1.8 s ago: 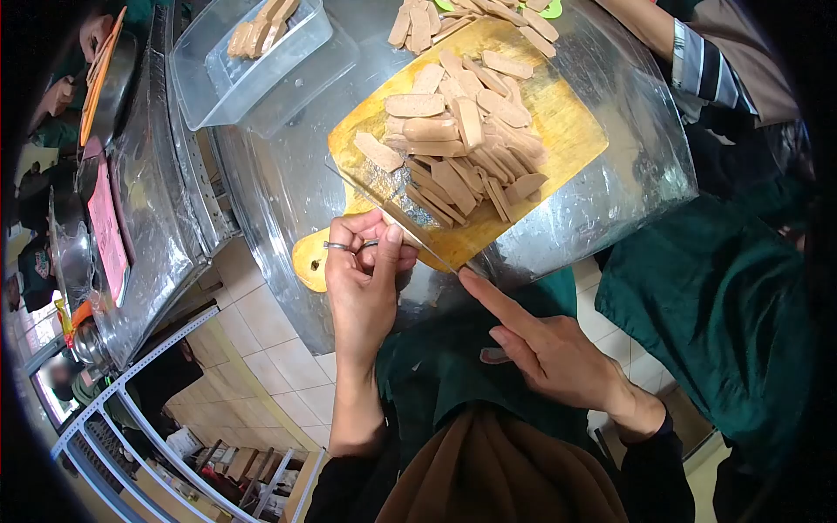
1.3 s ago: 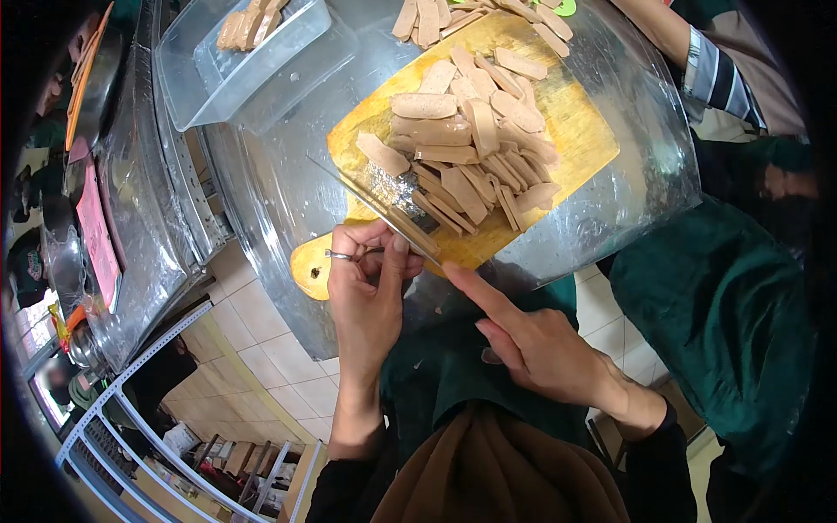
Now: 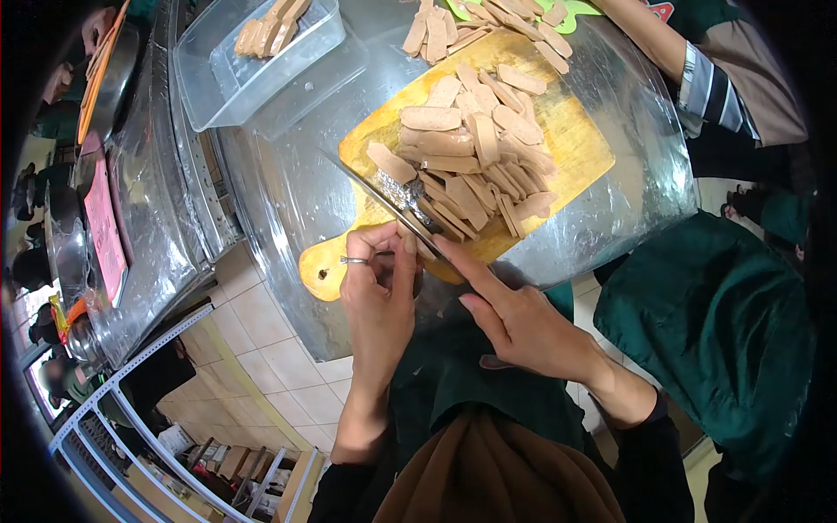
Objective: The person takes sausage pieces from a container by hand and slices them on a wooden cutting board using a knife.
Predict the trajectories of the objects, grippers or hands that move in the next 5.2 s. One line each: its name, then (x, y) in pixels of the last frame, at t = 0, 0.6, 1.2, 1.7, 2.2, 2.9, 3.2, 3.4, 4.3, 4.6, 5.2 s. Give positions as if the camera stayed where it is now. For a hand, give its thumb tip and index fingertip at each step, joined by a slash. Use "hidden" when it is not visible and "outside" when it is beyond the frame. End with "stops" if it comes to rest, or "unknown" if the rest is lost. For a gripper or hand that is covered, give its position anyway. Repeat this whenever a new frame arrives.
large kitchen knife with black handle: (416, 230) (492, 212) (540, 184) (556, 180) (559, 185) (543, 189) (540, 186) (539, 181) (534, 180) (535, 185) (539, 206)
sausage piece: (416, 239) (420, 240) (420, 210) (411, 201) (411, 201) hidden hidden hidden hidden hidden hidden
sausage piece: hidden hidden hidden hidden hidden hidden hidden hidden outside outside (218, 45)
left hand: (412, 242)/(401, 231) (413, 237)/(397, 228) (429, 234)/(397, 197) (228, 94)/(224, 84) (263, 28)/(258, 24) (272, 22)/(254, 16) (316, 12)/outside (313, 9)/outside outside outside (219, 37)/(212, 34)
right hand: (464, 301)/(448, 235) (534, 243)/(498, 197) (581, 232)/(546, 181) (591, 241)/(562, 187) (590, 243)/(563, 190) (572, 252)/(549, 199) (566, 254)/(551, 200) (566, 248)/(551, 196) (553, 260)/(546, 192) (552, 268)/(547, 200) (552, 287)/(548, 214)

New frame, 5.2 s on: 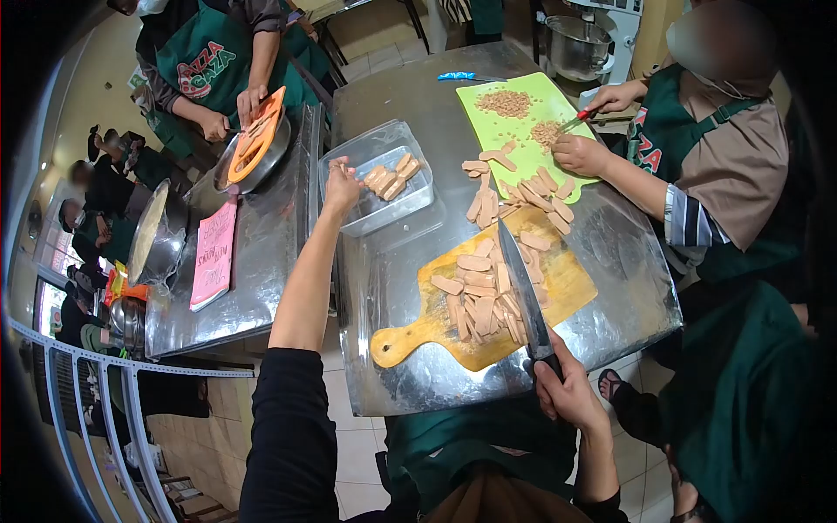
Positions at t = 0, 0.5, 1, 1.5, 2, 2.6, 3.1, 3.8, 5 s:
large kitchen knife with black handle: (531, 318) (529, 327) (469, 353) (480, 346) (479, 345) (481, 347) (480, 347) (475, 349) (484, 348)
sausage piece: (349, 173) (351, 179) (353, 187) (440, 312) (441, 329) (440, 332) (434, 330) (441, 330) (449, 329)
left hand: (351, 167)/(345, 161) (343, 166)/(334, 156) (350, 161)/(348, 158) (440, 316)/(435, 295) (424, 327)/(424, 319) (434, 340)/(427, 327) (436, 337)/(426, 328) (437, 325)/(429, 322) (446, 324)/(436, 321)
right hand: (535, 370)/(539, 326) (531, 379)/(536, 337) (481, 398)/(480, 351) (498, 390)/(492, 349) (496, 389)/(491, 347) (499, 392)/(494, 350) (500, 392)/(494, 350) (493, 394)/(489, 352) (504, 405)/(503, 358)

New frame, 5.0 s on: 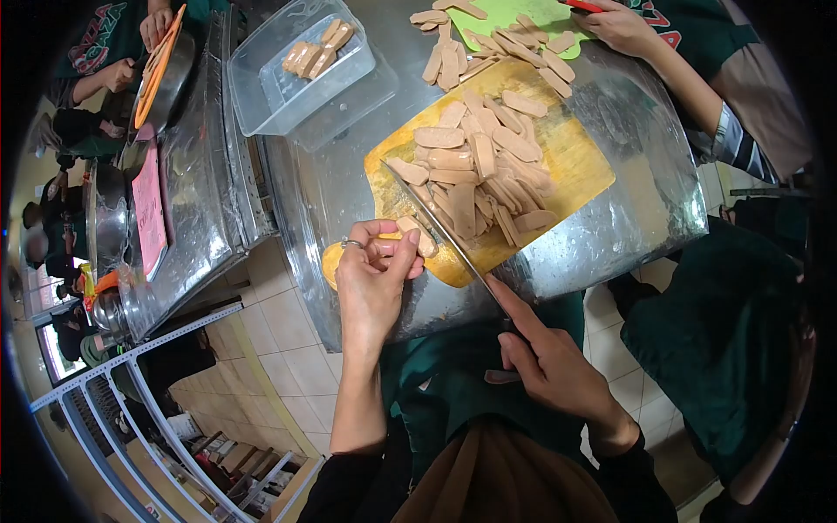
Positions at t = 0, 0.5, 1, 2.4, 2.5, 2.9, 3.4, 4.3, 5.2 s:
large kitchen knife with black handle: (468, 264) (460, 279) (460, 284) (443, 268) (426, 244) (440, 250) (426, 237) (448, 263) (449, 266)
right hand: (503, 344)/(496, 277) (508, 367)/(495, 301) (519, 382)/(496, 313) (496, 353)/(474, 283) (478, 331)/(461, 258) (483, 336)/(472, 264) (469, 320)/(459, 253) (495, 346)/(484, 279) (490, 354)/(481, 287)

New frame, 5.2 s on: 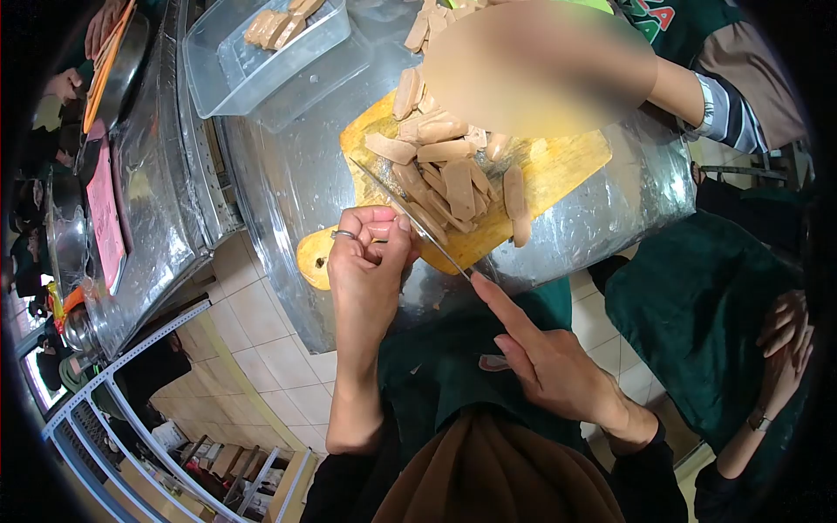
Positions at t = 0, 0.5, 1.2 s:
large kitchen knife with black handle: (447, 254) (421, 220) (404, 205)
right hand: (498, 346)/(486, 276) (476, 317)/(464, 242) (451, 274)/(434, 202)

